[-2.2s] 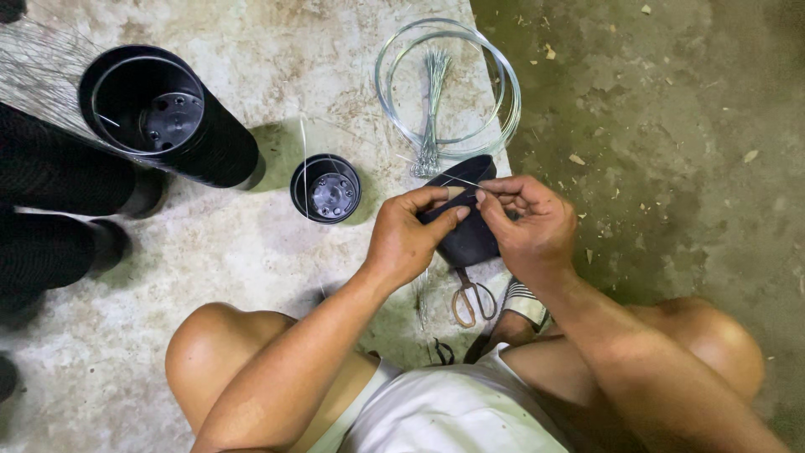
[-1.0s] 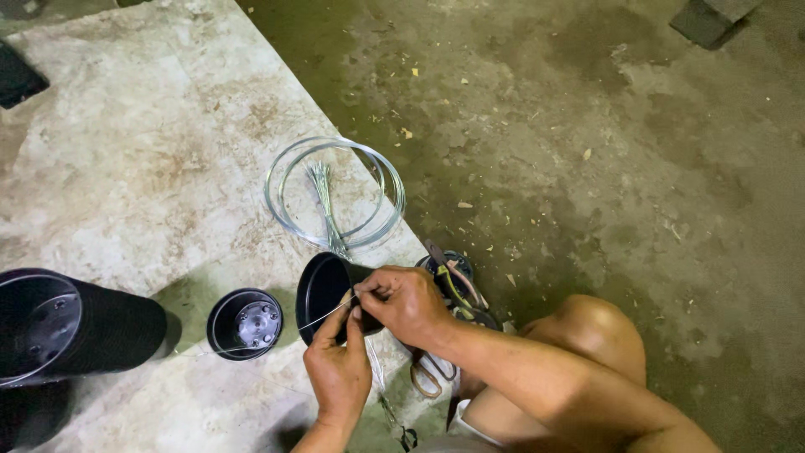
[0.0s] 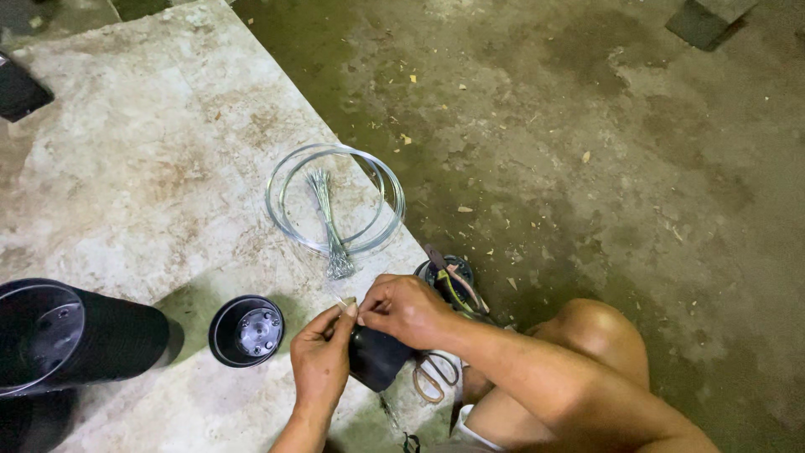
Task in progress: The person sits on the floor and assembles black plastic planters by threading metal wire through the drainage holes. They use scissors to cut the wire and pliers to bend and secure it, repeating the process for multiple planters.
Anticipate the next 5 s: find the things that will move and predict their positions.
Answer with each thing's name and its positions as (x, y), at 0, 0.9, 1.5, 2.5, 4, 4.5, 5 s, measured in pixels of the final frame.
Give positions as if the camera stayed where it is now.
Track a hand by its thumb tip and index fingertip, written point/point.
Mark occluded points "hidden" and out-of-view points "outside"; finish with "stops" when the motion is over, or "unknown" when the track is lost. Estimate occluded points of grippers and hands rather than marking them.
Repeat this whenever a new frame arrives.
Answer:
black plastic planter: (375, 349) (357, 331) (357, 315) (358, 335) (361, 350) (359, 344) (358, 337)
wire hanger with hook: (283, 243) (329, 213) (323, 219) (329, 219) (340, 221) (335, 221) (352, 225)
left hand: (353, 310)/(355, 306) (362, 323)/(362, 311) (364, 318)/(359, 310) (360, 310)/(363, 311) (355, 313)/(352, 313) (346, 312)/(338, 307) (261, 285)/(236, 268)
right hand: (361, 321)/(365, 313) (376, 323)/(377, 316) (378, 320)/(377, 306) (371, 319)/(372, 316) (379, 339)/(376, 329) (381, 337)/(379, 329) (394, 336)/(388, 331)

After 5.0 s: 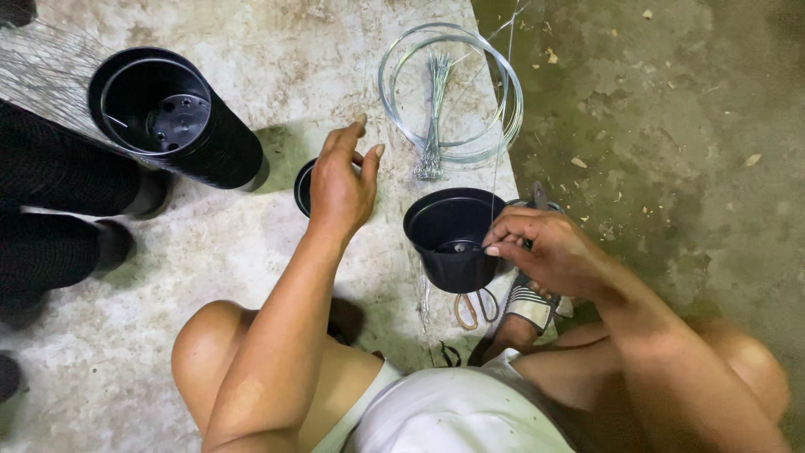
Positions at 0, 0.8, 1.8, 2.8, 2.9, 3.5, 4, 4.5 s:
black plastic planter: (455, 238) (486, 245) (469, 216) (473, 227) (473, 226) (467, 234) stops
wire hanger with hook: (502, 120) (468, 84) (415, 104) (401, 127) (401, 126) (388, 185) (378, 123) (414, 115)
left hand: (382, 148)/(364, 121) (430, 209)/(440, 215) (449, 210)/(458, 184) (462, 211)/(470, 195) (462, 209)/(469, 195) (459, 212)/(463, 196) (455, 208)/(454, 196) (454, 202)/(455, 204)
right hand: (492, 252)/(488, 245) (550, 194)/(532, 190) (505, 197)/(502, 193) (488, 201)/(487, 196) (488, 201)/(489, 196) (476, 208)/(482, 200) (475, 204)/(480, 201) (473, 216)/(476, 206)

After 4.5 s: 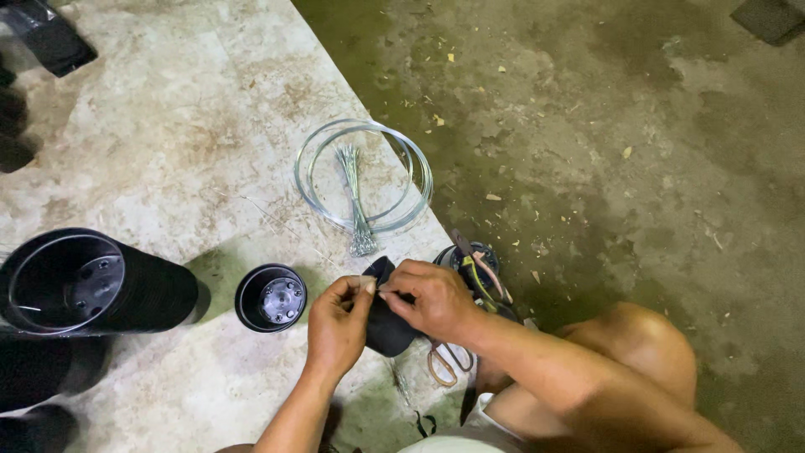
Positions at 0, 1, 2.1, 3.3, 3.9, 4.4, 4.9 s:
black plastic planter: (387, 312) (379, 287) (376, 303) (380, 315) (380, 317) (382, 306) (371, 311)
wire hanger with hook: (308, 226) (348, 217) (373, 203) (350, 211) (351, 213) (356, 276) (314, 270)
left hand: (371, 287)/(374, 288) (384, 312)/(383, 305) (392, 305)/(377, 286) (390, 295)/(387, 294) (381, 294)/(378, 291) (344, 274)/(333, 267) (294, 259)/(289, 258)
right hand: (386, 299)/(385, 290) (394, 310)/(400, 298) (398, 296)/(397, 297) (393, 305)/(404, 297) (397, 313)/(393, 308) (393, 328)/(395, 321) (394, 350)/(391, 346)

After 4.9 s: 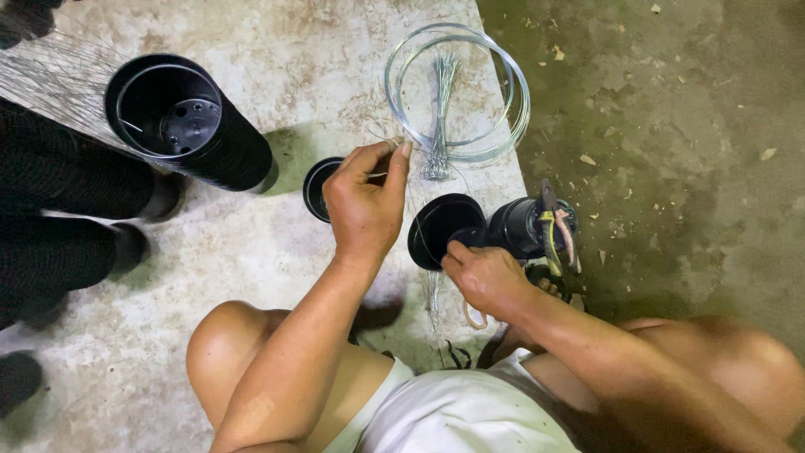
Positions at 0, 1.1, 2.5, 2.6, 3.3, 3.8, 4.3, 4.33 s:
black plastic planter: (448, 232) (418, 209) (107, 110) (65, 100) (135, 113) (157, 144) stops
wire hanger with hook: (410, 170) (425, 159) (261, 17) outside hidden hidden hidden hidden
left hand: (404, 148)/(396, 146) (425, 177)/(427, 166) (109, 135)/(103, 132) (129, 133)/(121, 133) (154, 141)/(135, 131) (127, 159)/(105, 154) (178, 238)/(174, 216) (182, 242)/(176, 218)
right hand: (459, 276)/(457, 271) (472, 236)/(467, 190) (288, 140)/(270, 128) (253, 132)/(235, 121) (231, 144)/(233, 140) (388, 178)/(381, 166) (438, 278)/(452, 279) (438, 285)/(454, 286)

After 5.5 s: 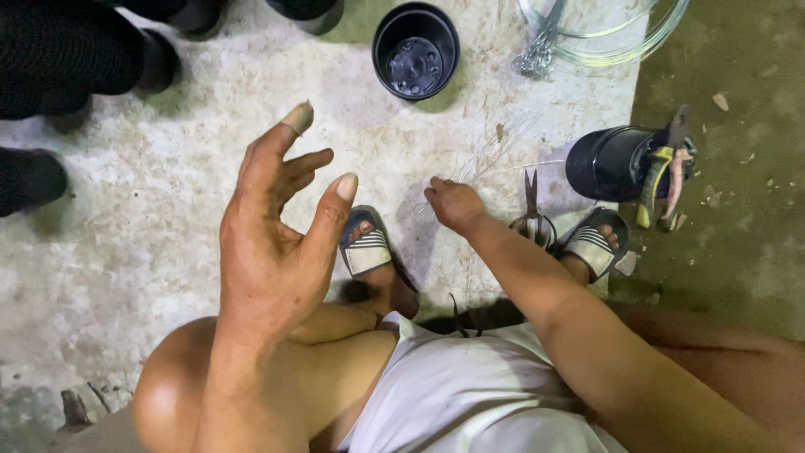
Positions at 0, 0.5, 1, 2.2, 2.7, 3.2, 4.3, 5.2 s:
thin looped wire hanger: (472, 170) (494, 158) (590, 50) (636, 166) (656, 201) (623, 208) (601, 146) (524, 68)
left hand: (350, 186)/(303, 114) (373, 224)/(333, 148) (387, 239)/(367, 188) (660, 279)/(660, 269) (698, 296)/(681, 293) (662, 292)/(661, 272) (469, 176)/(469, 174) (624, 175)/(634, 135)
right hand: (436, 202)/(431, 198) (498, 125)/(493, 116) (665, 12)/(656, 7) (693, 214)/(680, 218) (746, 291)/(747, 268) (707, 280)/(697, 265) outside (703, 165)/(686, 172)

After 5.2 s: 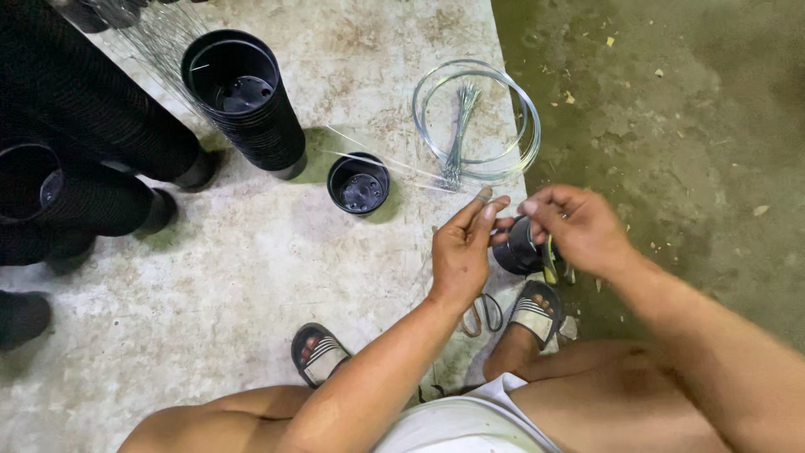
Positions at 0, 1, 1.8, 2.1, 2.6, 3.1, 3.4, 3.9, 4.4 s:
thin looped wire hanger: (434, 180) (390, 195) (486, 241) (497, 252) (500, 261) (494, 261) (483, 242) (467, 259) (452, 230)
left hand: (487, 216)/(490, 197) (381, 174)/(394, 164) (487, 249)/(491, 248) (492, 261)/(497, 259) (495, 269)/(498, 267) (489, 265)/(496, 266) (475, 260)/(476, 249) (471, 263)/(467, 261) (440, 233)/(433, 221)
right hand: (533, 210)/(529, 217) (472, 295)/(466, 292) (496, 238)/(493, 241) (510, 259)/(505, 253) (514, 266)/(511, 261) (498, 261)/(507, 255) (527, 209)/(531, 207) (501, 255)/(497, 229) (490, 242)/(490, 242)

